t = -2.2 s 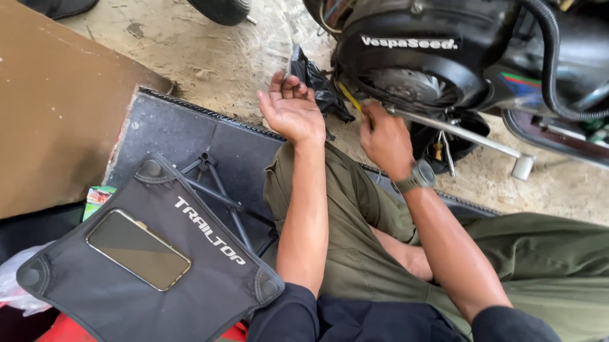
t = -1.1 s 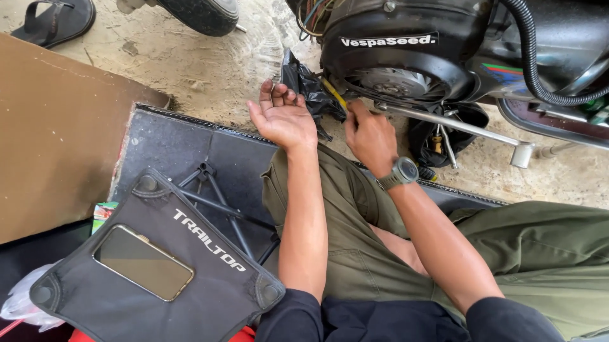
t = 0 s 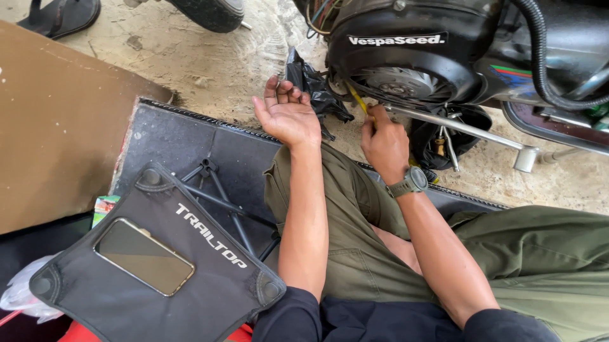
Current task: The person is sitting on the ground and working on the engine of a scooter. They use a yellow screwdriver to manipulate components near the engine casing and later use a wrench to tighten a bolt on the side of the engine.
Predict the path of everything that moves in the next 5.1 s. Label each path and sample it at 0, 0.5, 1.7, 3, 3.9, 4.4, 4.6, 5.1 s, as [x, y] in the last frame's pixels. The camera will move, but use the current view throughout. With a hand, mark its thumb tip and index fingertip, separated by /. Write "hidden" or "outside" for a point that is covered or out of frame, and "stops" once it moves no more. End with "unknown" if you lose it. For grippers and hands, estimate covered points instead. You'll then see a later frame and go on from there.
yellow-handled tool: [360, 101] [353, 103] [356, 102] [350, 103] [333, 105] [390, 138] [403, 142] [416, 148]
left hand: [254, 101]/[273, 81] [255, 100]/[273, 80] [255, 100]/[273, 81] [254, 99]/[272, 80] [253, 100]/[272, 82] [265, 94]/[285, 80] [281, 88]/[296, 78] [404, 80]/[337, 51]
right hand: [371, 119]/[366, 113] [367, 122]/[362, 118] [364, 122]/[361, 118] [363, 121]/[360, 116] [348, 117]/[344, 113] [400, 149]/[396, 140] [413, 153]/[410, 144] [425, 159]/[421, 150]

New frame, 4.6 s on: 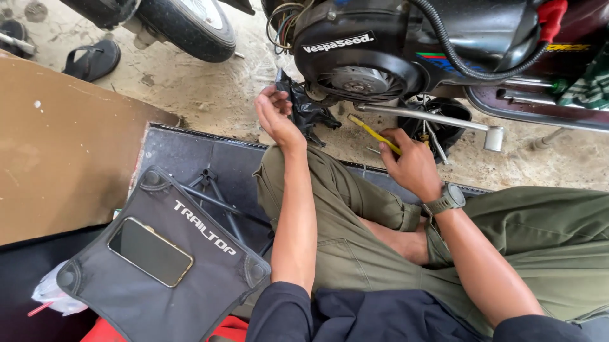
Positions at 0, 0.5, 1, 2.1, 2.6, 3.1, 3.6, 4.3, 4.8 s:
yellow-handled tool: [374, 134] [389, 139] [391, 140] [387, 141] [392, 141] [399, 140] [402, 144] [426, 149] [409, 145]
left hand: [259, 98]/[273, 89] [358, 77]/[295, 59] [350, 77]/[290, 68] [352, 74]/[313, 62] [354, 76]/[316, 61] [330, 75]/[294, 68] [269, 101]/[271, 102] [287, 104]/[293, 102] [275, 91]/[283, 91]
right hand: [384, 143]/[381, 135] [398, 148]/[395, 141] [401, 150]/[398, 143] [395, 155]/[394, 147] [400, 151]/[397, 142] [404, 154]/[404, 143] [413, 154]/[411, 148] [440, 163]/[433, 155] [410, 163]/[410, 149]

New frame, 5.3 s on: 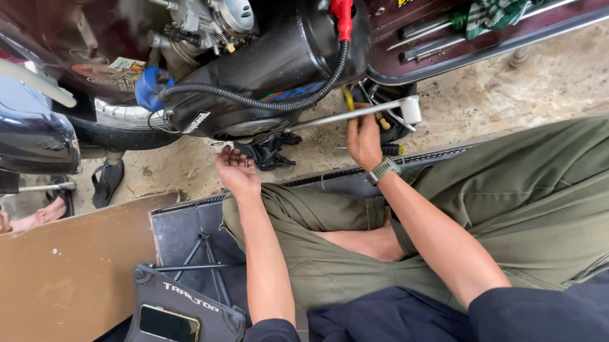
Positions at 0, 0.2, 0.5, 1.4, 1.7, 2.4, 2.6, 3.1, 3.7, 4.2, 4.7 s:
yellow-handled tool: [349, 100] [357, 97] [355, 97] [362, 98] [366, 100] [371, 93] [371, 93] [371, 92] [410, 88] [413, 88] [367, 88]
left hand: [217, 154]/[227, 150] [215, 155]/[226, 150] [221, 156]/[231, 151] [217, 154]/[231, 148] [217, 155]/[231, 149] [217, 156]/[230, 151] [225, 154]/[237, 149] [344, 145]/[330, 113] [359, 145]/[354, 110] [352, 148]/[361, 112] [356, 147]/[356, 114]
right hand: [353, 119]/[350, 108] [355, 118]/[354, 109] [354, 108]/[355, 104] [367, 123]/[365, 98] [369, 121]/[370, 100] [374, 97]/[373, 89] [385, 92]/[384, 85] [380, 103]/[378, 90] [425, 97]/[412, 98] [417, 99]/[424, 104] [373, 110]/[379, 102]

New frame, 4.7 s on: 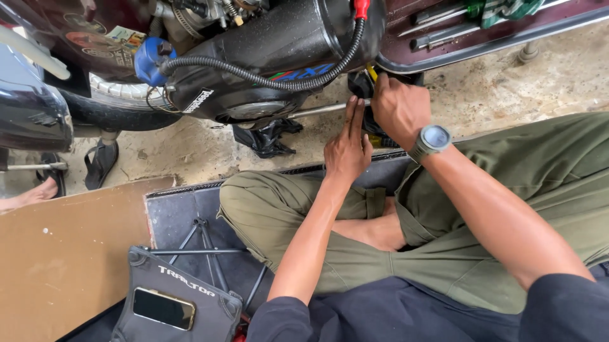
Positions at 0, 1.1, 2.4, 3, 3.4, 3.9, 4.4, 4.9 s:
yellow-handled tool: [374, 75] [364, 75] hidden hidden [359, 80] stops
left hand: [360, 135]/[362, 100] [336, 137]/[333, 99] stops
right hand: [379, 98]/[386, 89] [365, 100]/[372, 79] [374, 92]/[377, 66] [363, 95]/[368, 72] [362, 95]/[358, 76] [368, 87]/[362, 71] [361, 87]/[359, 74] [360, 90]/[361, 74]

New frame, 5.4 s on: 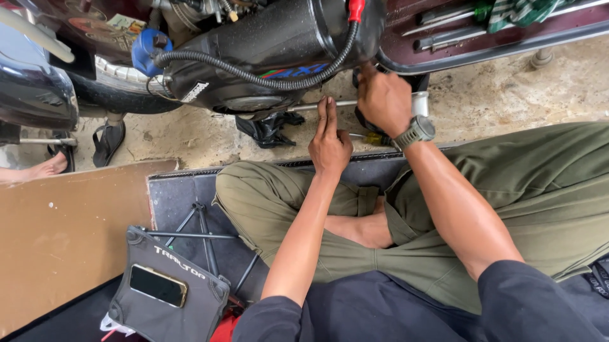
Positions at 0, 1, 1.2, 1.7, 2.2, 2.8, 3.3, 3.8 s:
yellow-handled tool: [358, 75] [353, 77] [354, 76] [366, 68] [365, 67] [370, 69] [370, 70] [365, 74]
right hand: [364, 77]/[365, 81] [346, 107]/[356, 83] [349, 108]/[360, 82] [370, 95]/[372, 66] [363, 87]/[370, 69] [369, 96]/[376, 70] [371, 95]/[378, 69] [366, 103]/[373, 74]

